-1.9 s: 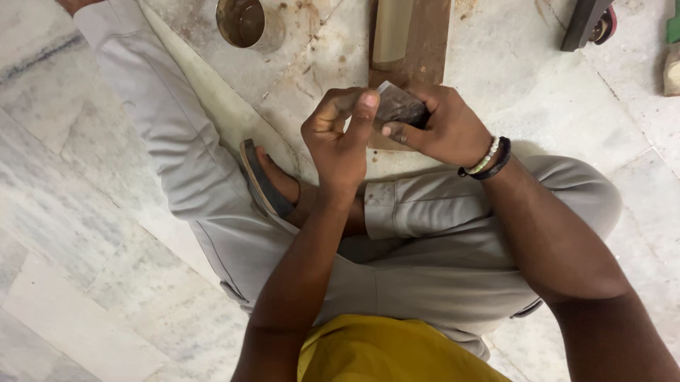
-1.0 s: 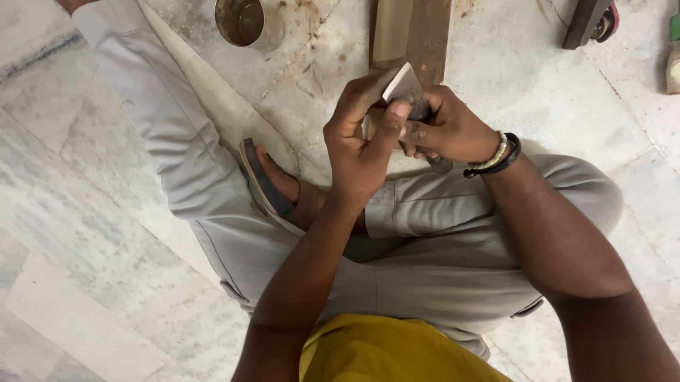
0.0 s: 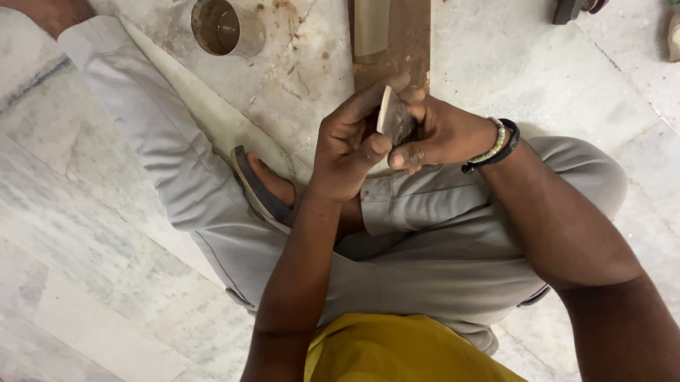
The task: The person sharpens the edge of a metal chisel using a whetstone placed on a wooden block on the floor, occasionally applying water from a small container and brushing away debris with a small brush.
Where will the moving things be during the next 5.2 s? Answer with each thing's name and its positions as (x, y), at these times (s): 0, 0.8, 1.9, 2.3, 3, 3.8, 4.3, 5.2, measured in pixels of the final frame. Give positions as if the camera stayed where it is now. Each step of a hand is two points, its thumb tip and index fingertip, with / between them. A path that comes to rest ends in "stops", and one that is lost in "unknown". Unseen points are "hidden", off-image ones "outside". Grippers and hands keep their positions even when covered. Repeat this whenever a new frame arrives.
left hand: (382, 143)/(395, 86) (369, 134)/(382, 80) (367, 137)/(377, 80) (392, 134)/(386, 85) (413, 67)/(406, 49) (390, 86)/(386, 66) (378, 82)/(377, 70) (387, 69)/(384, 62)
right hand: (395, 161)/(383, 141) (385, 157)/(384, 147) (384, 163)/(380, 146) (391, 159)/(381, 141) (408, 85)/(385, 119) (402, 97)/(382, 133) (400, 101)/(376, 130) (398, 100)/(376, 132)

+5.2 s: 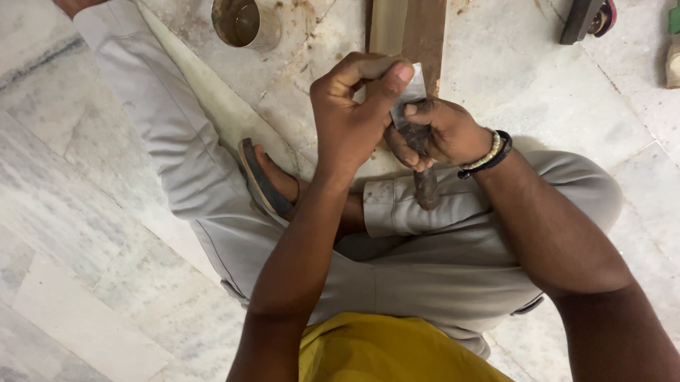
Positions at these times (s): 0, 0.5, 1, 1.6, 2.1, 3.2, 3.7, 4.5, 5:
wide metal chisel with dark handle: (415, 133) (422, 125) (415, 125) (409, 125) (410, 129) (414, 122) (414, 118) (415, 116) (405, 83)
left hand: (405, 70)/(401, 64) (356, 77)/(372, 72) (411, 100)/(401, 67) (400, 103)/(387, 66) (402, 118)/(381, 78) (416, 110)/(402, 66) (414, 90)/(405, 49) (415, 80)/(406, 47) (403, 85)/(401, 49)
right hand: (412, 102)/(388, 133) (424, 89)/(386, 126) (423, 83)/(398, 115) (408, 97)/(385, 107) (406, 104)/(385, 118) (421, 98)/(398, 84) (420, 83)/(401, 100) (421, 72)/(402, 95) (405, 83)/(405, 93)

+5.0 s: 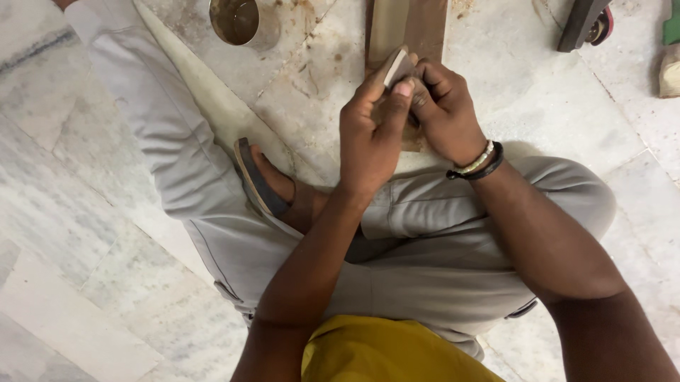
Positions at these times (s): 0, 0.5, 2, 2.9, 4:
wide metal chisel with dark handle: (407, 85) (410, 84) (438, 77) (676, 65) (640, 4)
left hand: (405, 86)/(403, 51) (399, 95)/(396, 65) (379, 76)/(381, 83) (399, 141)/(396, 121) (401, 134)/(392, 118)
right hand: (406, 84)/(406, 95) (402, 88)/(413, 96) (430, 61)/(435, 75) (656, 61)/outside (624, 1)/outside

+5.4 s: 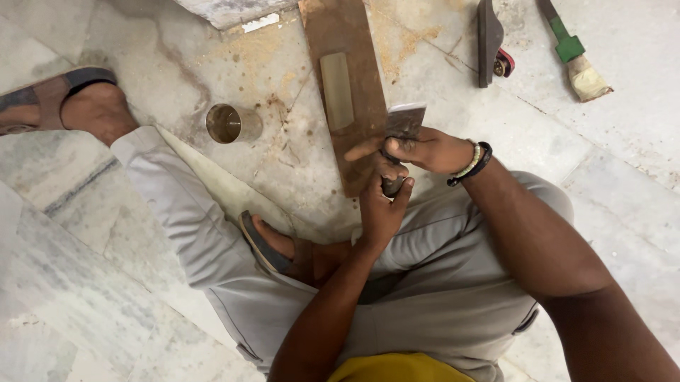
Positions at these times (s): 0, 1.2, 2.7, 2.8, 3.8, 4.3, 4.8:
wide metal chisel with dark handle: (399, 143) (399, 124) (404, 132) (405, 133) (392, 130) (390, 128) (384, 125)
left hand: (411, 179)/(400, 174) (403, 181)/(413, 182) (415, 182)/(405, 191) (415, 182)/(406, 191) (410, 175)/(403, 186) (408, 174)/(402, 184) (395, 175)/(389, 182)
right hand: (385, 144)/(352, 156) (394, 103)/(389, 103) (408, 80)/(396, 105) (413, 76)/(396, 104) (384, 73)/(383, 95) (402, 69)/(383, 94) (384, 81)/(378, 75)

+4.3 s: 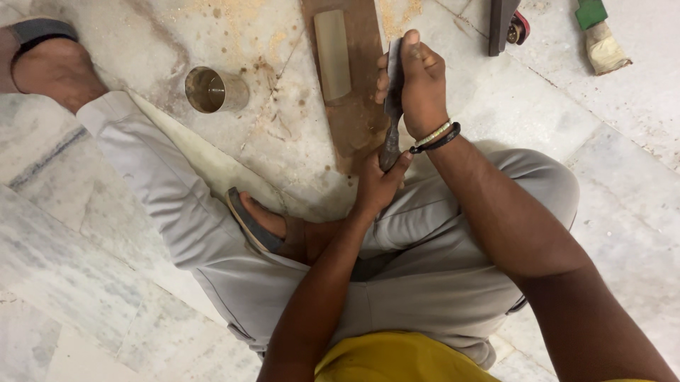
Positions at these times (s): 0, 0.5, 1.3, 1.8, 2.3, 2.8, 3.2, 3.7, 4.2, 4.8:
wide metal chisel with dark handle: (393, 103) (387, 100) (385, 106) (386, 103) (380, 112) (353, 147) (352, 146) (353, 144) (358, 145) (363, 144)
left hand: (410, 153)/(402, 164) (397, 154)/(390, 162) (385, 160)/(376, 159) (381, 157)/(370, 159) (375, 161)/(365, 161) (361, 159)/(361, 164) (357, 158)/(361, 162) (358, 156)/(364, 160) (338, 154)/(363, 173) (373, 156)/(368, 155)
right hand: (410, 36)/(387, 65) (391, 50)/(383, 42) (398, 59)/(385, 44) (401, 59)/(399, 43) (392, 81)/(397, 69) (367, 138)/(363, 121) (369, 131)/(374, 118) (370, 128)/(365, 112) (374, 111)/(378, 107) (394, 78)/(381, 93)

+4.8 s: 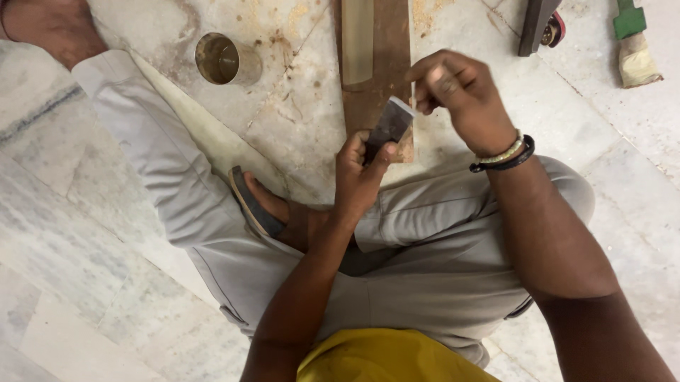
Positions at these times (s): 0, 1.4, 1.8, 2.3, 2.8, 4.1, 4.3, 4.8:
wide metal chisel with dark handle: (385, 133) (358, 126) (388, 144) (336, 125) (432, 39) (591, 37) (587, 39) (590, 54)
narrow green chisel with pale wrapped handle: (629, 23) (629, 23) (629, 23) (629, 23) (629, 23) (629, 23) (629, 23) (647, 30)
left hand: (394, 147)/(386, 145) (371, 136)/(359, 141) (402, 156)/(386, 148) (345, 117)/(350, 120) (352, 135)/(327, 109) (356, 142)/(336, 116) stops
right hand: (435, 65)/(415, 80) (396, 95)/(406, 103) (394, 101)/(405, 101) (366, 144)/(357, 111) (427, 52)/(439, 39) (592, 53)/(606, 38) (589, 57)/(604, 42) (646, 54)/(663, 41)

